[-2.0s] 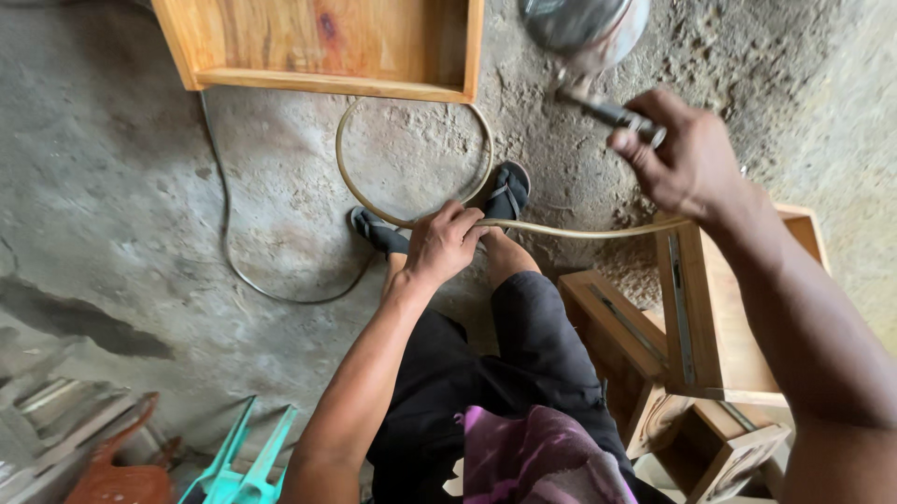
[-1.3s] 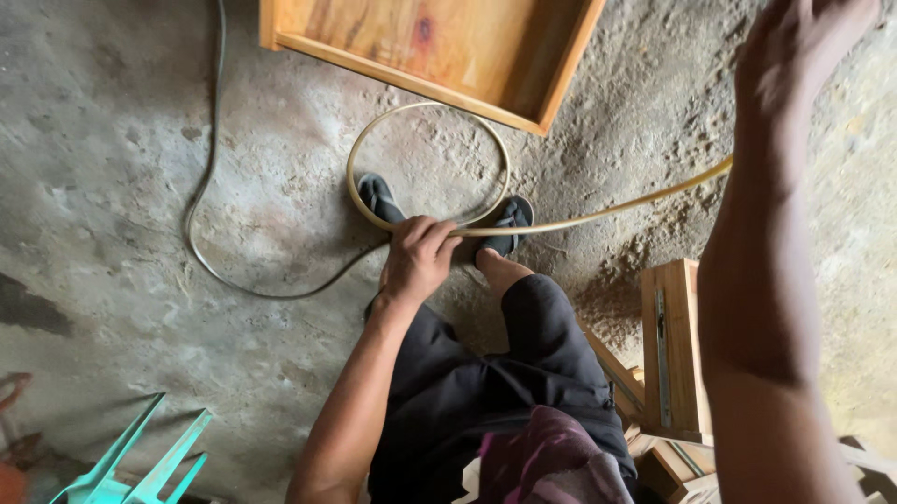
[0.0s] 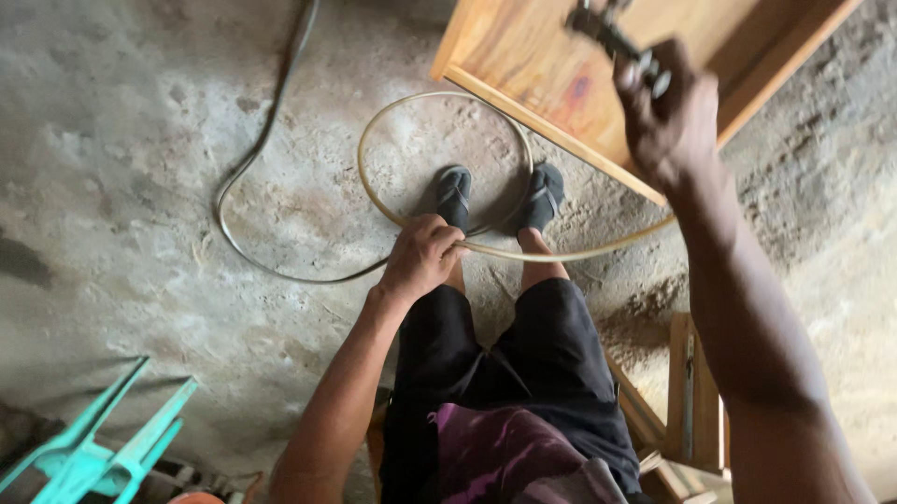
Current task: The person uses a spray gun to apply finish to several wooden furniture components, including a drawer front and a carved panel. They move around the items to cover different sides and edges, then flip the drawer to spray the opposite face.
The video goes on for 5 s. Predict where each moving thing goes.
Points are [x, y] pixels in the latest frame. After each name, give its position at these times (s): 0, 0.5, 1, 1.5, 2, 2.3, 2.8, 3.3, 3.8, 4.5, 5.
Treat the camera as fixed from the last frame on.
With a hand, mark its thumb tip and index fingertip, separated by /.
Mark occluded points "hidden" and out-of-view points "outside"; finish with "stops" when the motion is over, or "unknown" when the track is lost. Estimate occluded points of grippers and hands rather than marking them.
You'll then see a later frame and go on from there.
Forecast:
metal spray gun with paint cup: [603, 31] [575, 99] [542, 156] [674, 253] [679, 381] [587, 475] [833, 92] [676, 88] [579, 86] [592, 74] [602, 66]
long yellowish air hose: [399, 223] [430, 247] [351, 286] [363, 307] [365, 369] [350, 442] [474, 333] [422, 280] [434, 283] [465, 277] [472, 275]
left hand: [466, 246]/[454, 240] [492, 269]/[481, 261] [407, 303]/[401, 300] [412, 338]/[406, 330] [511, 445]/[517, 434] outside [598, 325]/[584, 297] [492, 267]/[478, 267] [511, 270]/[497, 271] [551, 266]/[533, 265] [557, 273]/[540, 270]
right hand: [623, 67]/[638, 69] [602, 151]/[609, 134] [560, 189]/[547, 185] [671, 285]/[656, 285] [623, 407]/[624, 384] [546, 458]/[552, 441] [819, 181]/[772, 174] outside [609, 129]/[612, 119] outside [633, 95]/[643, 89]

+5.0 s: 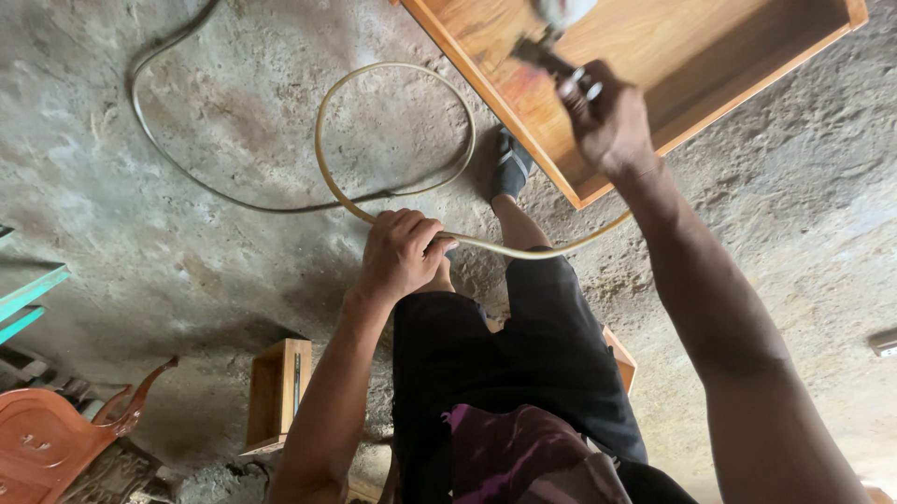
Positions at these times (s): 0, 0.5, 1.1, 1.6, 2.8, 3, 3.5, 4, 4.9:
metal spray gun with paint cup: [549, 48] [557, 59] [567, 73] hidden [742, 52] [638, 74] [709, 61] [730, 76] [765, 102]
long yellowish air hose: [367, 218] [384, 209] [393, 211] [403, 197] [403, 201] [404, 207] [417, 206] [423, 200] [439, 207]
left hand: [453, 241]/[437, 234] [474, 234]/[458, 223] [476, 246]/[462, 232] [489, 227]/[473, 217] [490, 233]/[475, 223] [483, 242]/[469, 228] [499, 243]/[484, 230] [504, 236]/[490, 224] [518, 246]/[503, 235]
right hand: [567, 85]/[583, 89] outside [583, 113]/[597, 119] outside [735, 38]/[715, 49] [649, 112]/[647, 118] [702, 72]/[695, 74] [770, 40]/[752, 72] [763, 115]/[750, 100]

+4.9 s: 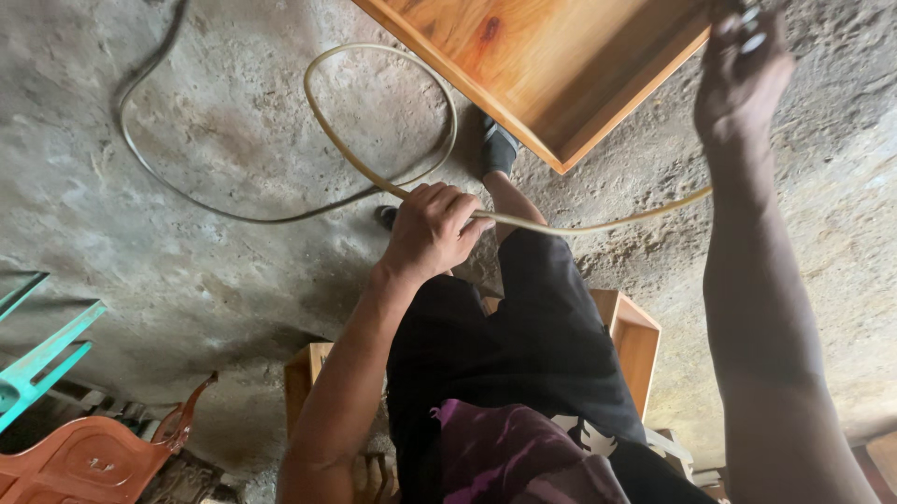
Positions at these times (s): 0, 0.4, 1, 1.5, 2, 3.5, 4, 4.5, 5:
metal spray gun with paint cup: [743, 20] [698, 43] [738, 62] [654, 114] [785, 124] [392, 162] [397, 166] [380, 185] [339, 236]
long yellowish air hose: [401, 193] [410, 192] [414, 195] [434, 183] [425, 194] [339, 93] [344, 96] [331, 113] [276, 251]
left hand: [490, 222]/[471, 213] [497, 225]/[480, 212] [504, 233]/[486, 222] [522, 231]/[503, 217] [497, 234]/[487, 222] [406, 162]/[409, 148] [411, 169]/[414, 152] [394, 184]/[394, 171] [335, 252]/[323, 231]
right hand: [740, 35]/[728, 21] [710, 67]/[705, 65] [741, 67]/[733, 59] [670, 159]/[668, 169] [784, 114]/[750, 107] [526, 106]/[517, 53] unknown

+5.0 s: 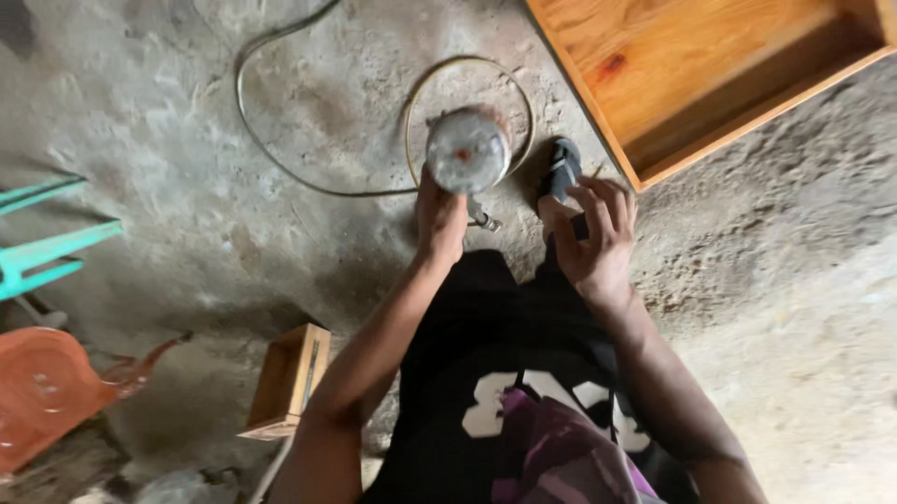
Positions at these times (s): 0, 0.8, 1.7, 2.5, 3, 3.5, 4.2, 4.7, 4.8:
metal spray gun with paint cup: [465, 161] [317, 242] [317, 203] [259, 243] outside outside [751, 19] [622, 67] [609, 64]
long yellowish air hose: [409, 157] [240, 311] [250, 302] [235, 328] [327, 113] outside outside outside outside
left hand: [460, 171]/[450, 156] [310, 267]/[307, 265] [281, 230]/[334, 223] [329, 341]/[306, 293] [313, 117]/[309, 107] outside outside outside outside
right hand: [559, 213]/[573, 187] [319, 395]/[326, 384] [345, 337]/[381, 267] [240, 273]/[229, 234] [729, 161]/[861, 122] outside/[662, 13] outside [628, 27]/[612, 25] [624, 20]/[604, 18]

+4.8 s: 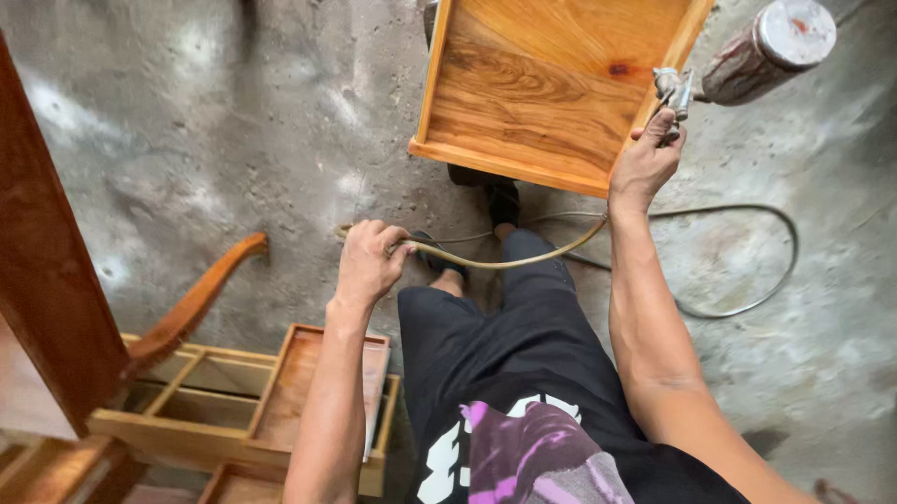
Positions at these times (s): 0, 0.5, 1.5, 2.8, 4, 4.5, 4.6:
metal spray gun with paint cup: [704, 87] [512, 43] hidden [593, 125] [630, 77] [532, 130] [534, 84]
long yellowish air hose: [423, 248] [348, 198] [362, 146] [281, 32] outside outside outside
left hand: [410, 247]/[403, 238] [343, 192]/[338, 181] [354, 147]/[350, 128] [269, 27]/[273, 13] outside outside outside
right hand: [665, 109]/[649, 118] [500, 78]/[500, 76] [591, 32]/[570, 57] [576, 116]/[561, 129] [601, 63]/[586, 67] [535, 121]/[524, 112] [518, 76]/[510, 67]

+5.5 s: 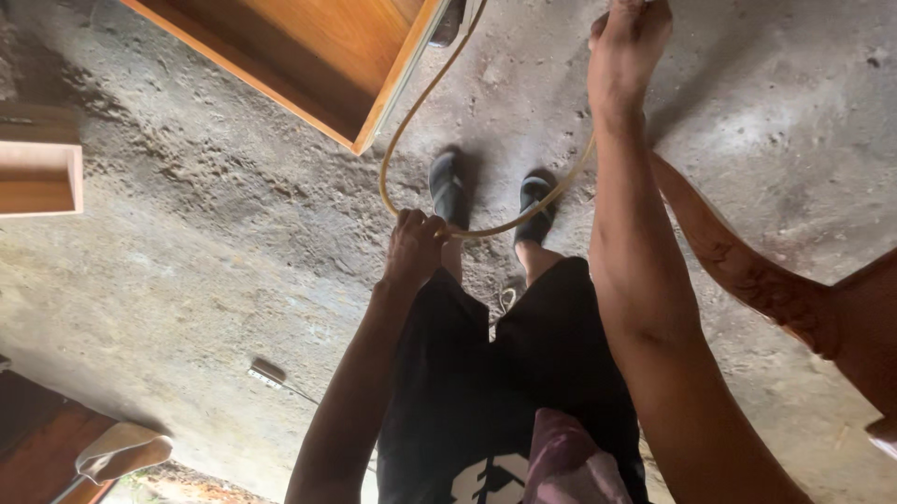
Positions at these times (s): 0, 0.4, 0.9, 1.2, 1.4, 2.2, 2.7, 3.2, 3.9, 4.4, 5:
metal spray gun with paint cup: outside [554, 56] [443, 155] [420, 193] [454, 143] [632, 229] [548, 73] [593, 82] [515, 104] [471, 170] [547, 76]
long yellowish air hose: [455, 234] [409, 218] [430, 234] [434, 237] [436, 229] [463, 281] [508, 245] [546, 230] [465, 178] [452, 202] [467, 156]
left hand: [448, 234]/[445, 227] [457, 249]/[458, 241] [465, 273]/[469, 269] [464, 273]/[478, 248] [474, 268]/[478, 262] [514, 353]/[520, 342] [530, 138]/[528, 126] [586, 147]/[606, 135] [636, 232]/[644, 221] [647, 243]/[645, 235] [629, 232]/[635, 221]
right hand: outside/[609, 8] [553, 62]/[541, 68] [462, 201]/[470, 201] [448, 232]/[459, 223] [480, 181]/[485, 178] [593, 284]/[596, 250] [556, 118]/[553, 104] [584, 121]/[584, 124] [527, 140]/[520, 133] [495, 203]/[488, 182] [553, 92]/[547, 88]

